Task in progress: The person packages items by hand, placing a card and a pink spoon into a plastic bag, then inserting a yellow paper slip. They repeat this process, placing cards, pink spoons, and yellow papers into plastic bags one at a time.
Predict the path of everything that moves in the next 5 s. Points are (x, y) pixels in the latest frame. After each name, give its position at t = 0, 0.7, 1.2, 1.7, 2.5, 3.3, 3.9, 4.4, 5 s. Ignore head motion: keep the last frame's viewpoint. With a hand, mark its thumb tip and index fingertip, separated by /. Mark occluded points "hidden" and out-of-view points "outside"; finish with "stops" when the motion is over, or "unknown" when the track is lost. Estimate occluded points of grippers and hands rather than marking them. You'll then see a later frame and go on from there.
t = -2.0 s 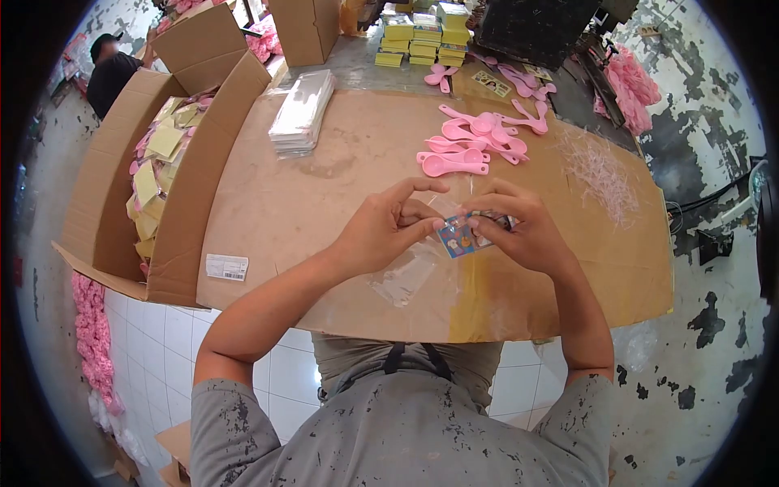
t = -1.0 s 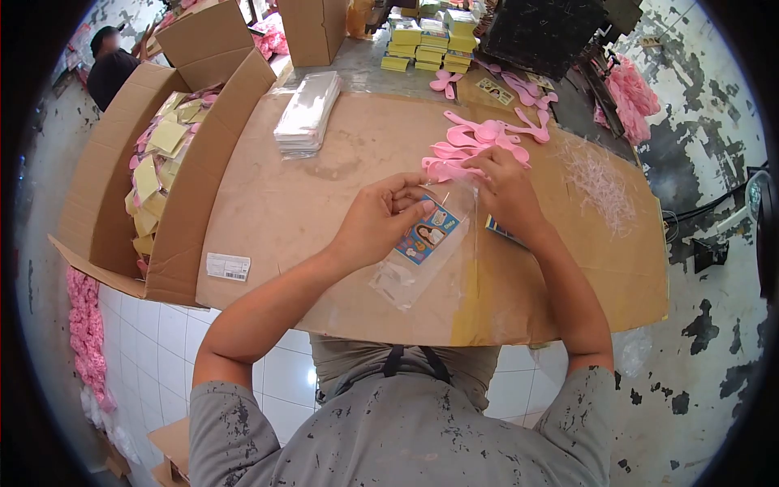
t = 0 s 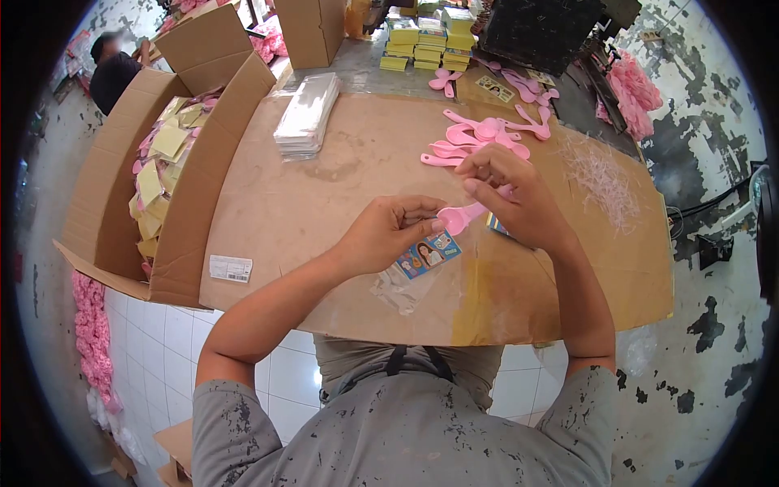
blue printed card with yellow back: (428, 253) (407, 282) (459, 253) (429, 281) (432, 276) (444, 242) (452, 253) stops
clear plastic bag: (420, 256) (430, 258) (457, 238) (432, 265) (435, 263) (444, 235) (453, 244) stops
pink plastic spoon: (471, 212) (437, 249) (458, 231) (441, 243) (440, 245) (447, 212) (456, 218) (449, 223) (449, 216)
left hand: (440, 225)/(448, 213) (439, 227)/(457, 217) (445, 253)/(463, 205) (438, 226)/(446, 189) (441, 232)/(455, 200) (436, 211)/(444, 196) (429, 218)/(448, 206) (434, 217)/(446, 213) (433, 216)/(447, 203)
right hand: (472, 186)/(466, 176) (494, 203)/(457, 166) (476, 203)/(469, 189) (454, 202)/(453, 186) (603, 162)/(596, 156) (470, 217)/(462, 200) (482, 212)/(472, 209) (474, 221)/(466, 212) (475, 215)/(471, 204)

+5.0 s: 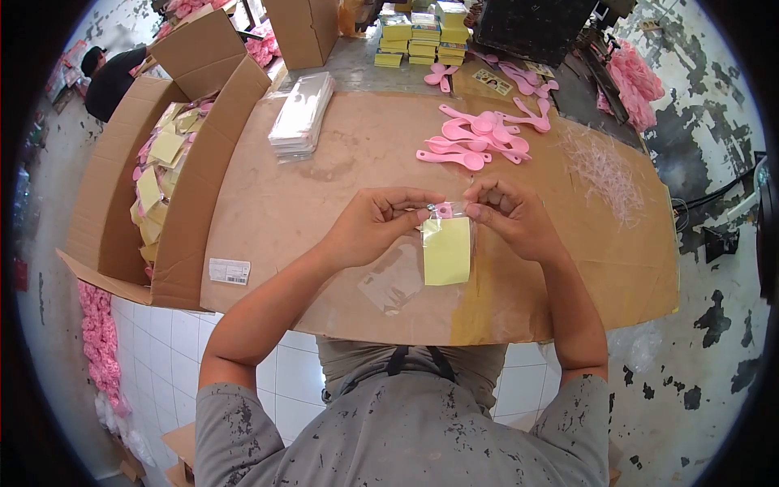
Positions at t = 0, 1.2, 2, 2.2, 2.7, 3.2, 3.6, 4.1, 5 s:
blue printed card with yellow back: (447, 251) (168, 89) hidden hidden hidden hidden hidden hidden hidden
clear plastic bag: (447, 243) (169, 93) hidden hidden hidden hidden hidden hidden hidden
blue printed card with yellow back: hidden (522, 216) (486, 210) (475, 217) (444, 217) (417, 243) (413, 236) (421, 245) (408, 264)
clear plastic bag: (408, 265) (408, 265) (415, 246) (411, 252) (417, 247) (406, 246) (404, 243) (405, 251) (411, 254)
pink plastic spoon: (452, 158) (452, 158) (452, 158) (452, 158) (452, 158) (445, 157) (444, 177) (465, 173) (414, 252)
left hand: (427, 214)/(442, 200) (328, 131)/(331, 109) (433, 215)/(431, 192) (433, 217)/(432, 190) (435, 225)/(437, 187) (427, 208)/(431, 193) (424, 205)/(429, 193) (428, 215)/(435, 202) (424, 202)/(437, 194)
right hand: (471, 212)/(466, 201) (535, 208)/(533, 185) (495, 211)/(489, 188) (487, 217)/(479, 196) (473, 201)/(470, 185) (465, 169)/(461, 162) (460, 186)/(451, 165) (462, 171)/(465, 118) (462, 181)/(444, 180)

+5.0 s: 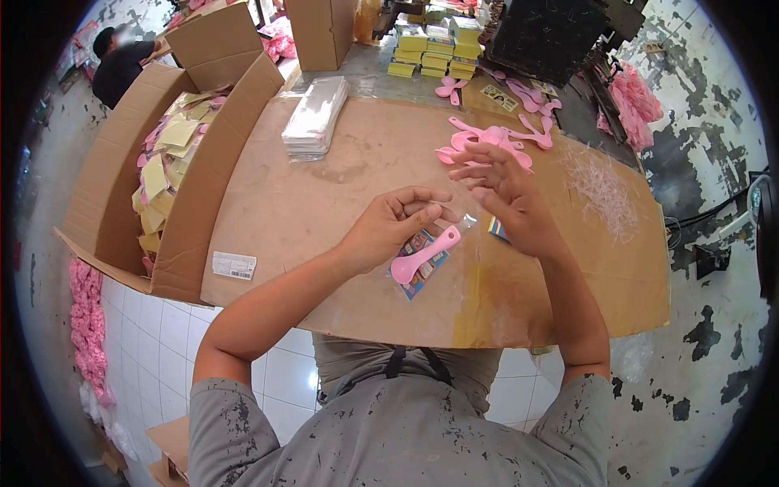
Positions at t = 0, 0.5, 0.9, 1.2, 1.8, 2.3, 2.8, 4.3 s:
blue printed card with yellow back: (420, 265) (427, 258) (434, 251) (429, 262) (430, 253) (441, 247) (449, 241) (451, 229)
clear plastic bag: (431, 253) (460, 214) (435, 240) (431, 250) (430, 243) (442, 237) (450, 233) (452, 224)
pink plastic spoon: (425, 254) (459, 216) hidden hidden hidden hidden (442, 209) hidden
left hand: (437, 207)/(449, 201) (450, 248)/(457, 186) (439, 216)/(449, 182) (435, 223)/(442, 178) (435, 213)/(444, 181) (434, 200)/(443, 185) (434, 205)/(444, 199) (441, 210)/(445, 194)
right hand: (476, 189)/(459, 188) (485, 198)/(479, 186) (471, 191)/(471, 174) (456, 191)/(458, 176) (567, 167)/(562, 170) (532, 196)/(531, 170) (474, 215)/(466, 201) (475, 224)/(464, 198)

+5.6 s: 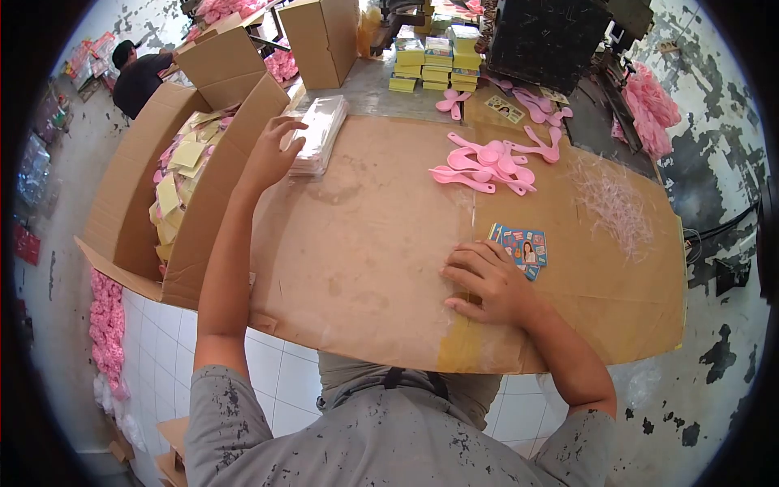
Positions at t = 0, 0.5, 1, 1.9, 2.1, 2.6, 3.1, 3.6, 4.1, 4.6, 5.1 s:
small bunch of clear plastic bags: hidden hidden hidden (315, 133) (314, 133) (313, 128) (312, 131) (305, 117) (298, 182) (412, 296) (418, 280)
left hand: (308, 143)/(303, 127) (300, 166)/(306, 148) (295, 149)/(301, 146) (296, 156)/(302, 146) (297, 151)/(302, 144) (297, 139)/(300, 129) (297, 153)/(299, 136) (280, 120)/(280, 114) (281, 156)/(276, 147) (422, 245)/(411, 234) (407, 260)/(390, 247)
right hand: (451, 300)/(450, 274) (450, 300)/(450, 273) (451, 301)/(447, 272) (449, 299)/(445, 270) (449, 299)/(445, 270) (449, 298)/(444, 269) (449, 298)/(445, 270) (448, 298)/(446, 272) (451, 301)/(450, 275) (473, 276)/(473, 259) (531, 239)/(532, 221)

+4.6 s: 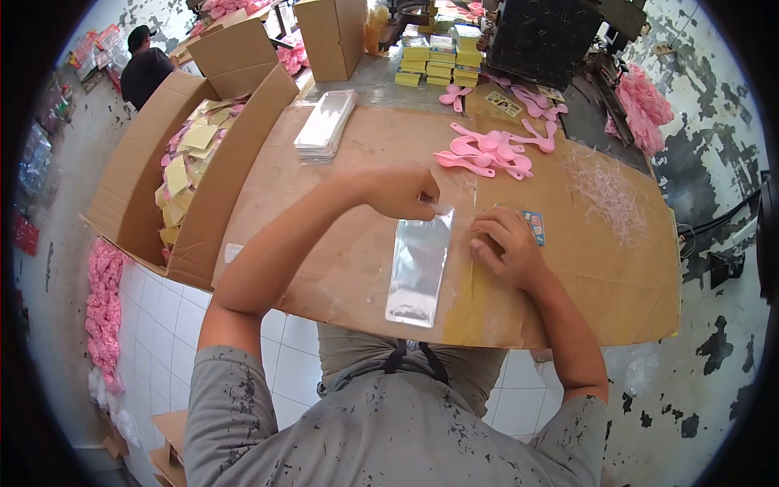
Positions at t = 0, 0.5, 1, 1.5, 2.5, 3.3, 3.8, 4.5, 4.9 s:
small bunch of clear plastic bags: (419, 268) (423, 255) (423, 255) (423, 255) (423, 255) (423, 255) (423, 249) (420, 237) (433, 216)
blue printed card with yellow back: (533, 226) (520, 227) (519, 223) (513, 222) (487, 192) (494, 198) (495, 207) (503, 203) (516, 196)
left hand: (429, 218)/(418, 209) (413, 234)/(398, 223) (411, 218)/(409, 209) (418, 207)/(424, 202) (432, 215)/(438, 208) (429, 210)/(428, 204) (420, 218)/(398, 194) (410, 230)/(403, 206) (436, 257)/(426, 221)
right hand: (476, 248)/(476, 232) (529, 217)/(530, 202) (528, 216)/(531, 207) (521, 217)/(519, 208) (498, 184)/(497, 175) (505, 189)/(503, 179) (505, 200)/(504, 190) (515, 197)/(515, 186) (528, 189)/(529, 178)

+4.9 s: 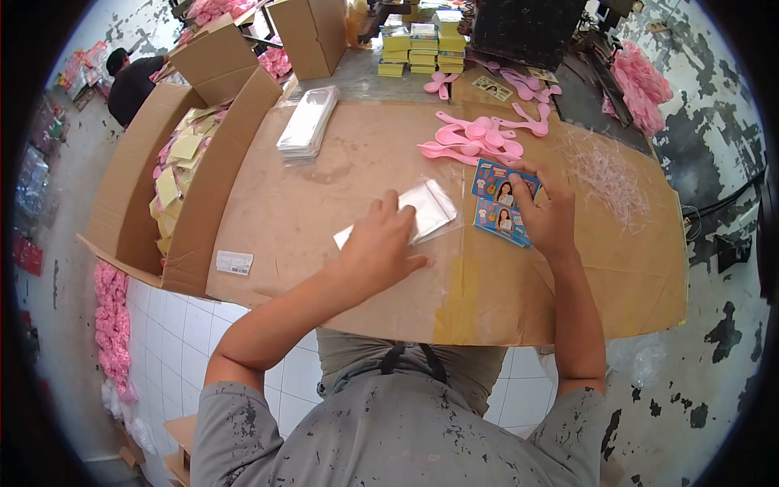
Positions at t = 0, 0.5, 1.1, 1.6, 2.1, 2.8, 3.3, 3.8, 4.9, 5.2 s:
small bunch of clear plastic bags: (408, 214) (394, 195) stops
clear plastic bag: hidden (397, 226) (404, 243) (404, 244) (407, 249) (410, 248) stops
blue printed card with yellow back: (505, 185) (492, 189) (477, 186) (475, 192) (472, 198) (460, 227) (462, 232) (453, 232) (454, 226) (441, 220)
left hand: (422, 254)/(410, 217) (409, 201)/(398, 193) (429, 213)/(433, 194) (433, 221)/(439, 184) (436, 230)/(443, 186) (436, 229)/(445, 184) (434, 229)/(445, 186) (437, 235)/(447, 186) (435, 236)/(444, 194) (436, 228)/(436, 181)
right hand: (516, 178)/(516, 166) (503, 182)/(502, 173) (493, 178)/(489, 165) (490, 180)/(488, 168) (488, 189)/(483, 178) (470, 212)/(460, 203) (477, 216)/(465, 210) (470, 218)/(461, 207) (460, 215)/(451, 196) (459, 208)/(455, 188)

